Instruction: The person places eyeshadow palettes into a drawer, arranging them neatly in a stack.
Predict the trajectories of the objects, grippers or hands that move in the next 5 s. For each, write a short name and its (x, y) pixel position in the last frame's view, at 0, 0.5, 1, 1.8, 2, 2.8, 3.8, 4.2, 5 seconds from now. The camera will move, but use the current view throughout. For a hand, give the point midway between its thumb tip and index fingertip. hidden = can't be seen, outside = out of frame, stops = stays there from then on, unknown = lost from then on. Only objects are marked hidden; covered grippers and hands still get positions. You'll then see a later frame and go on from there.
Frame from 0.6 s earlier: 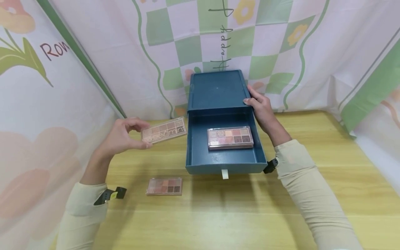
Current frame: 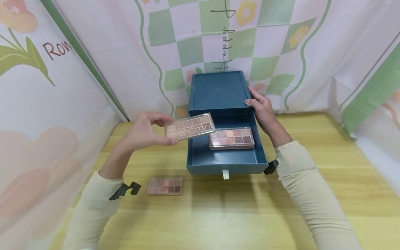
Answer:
beige eyeshadow palette with lettered lid: (190, 127) (212, 130) (227, 132) (233, 135) stops
left hand: (184, 132) (206, 134) (222, 136) (229, 137) (229, 136) (208, 130) (171, 166) (170, 181) (170, 188)

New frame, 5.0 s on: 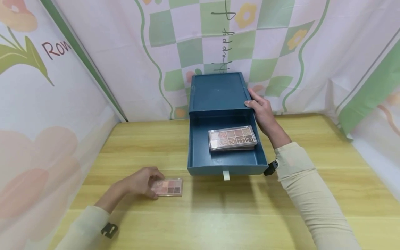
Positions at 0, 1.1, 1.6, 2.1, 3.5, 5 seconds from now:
pink eyeshadow palette with clear lid: (165, 187) (164, 177) (159, 166) (157, 152) (211, 132) (232, 134)
left hand: (169, 189) (168, 180) (162, 170) (159, 156) (213, 135) (234, 134)

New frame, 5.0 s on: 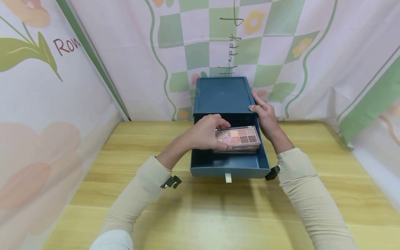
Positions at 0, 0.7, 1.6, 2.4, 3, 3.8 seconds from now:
pink eyeshadow palette with clear lid: (236, 137) (236, 136) (236, 136) (236, 136) (236, 136) (235, 120)
teal plastic drawer with white pull tab: (229, 149) (229, 149) (229, 149) (230, 146) (230, 145) (229, 129)
left hand: (238, 137) (211, 131) (235, 200) (245, 179) (244, 177) (243, 153)

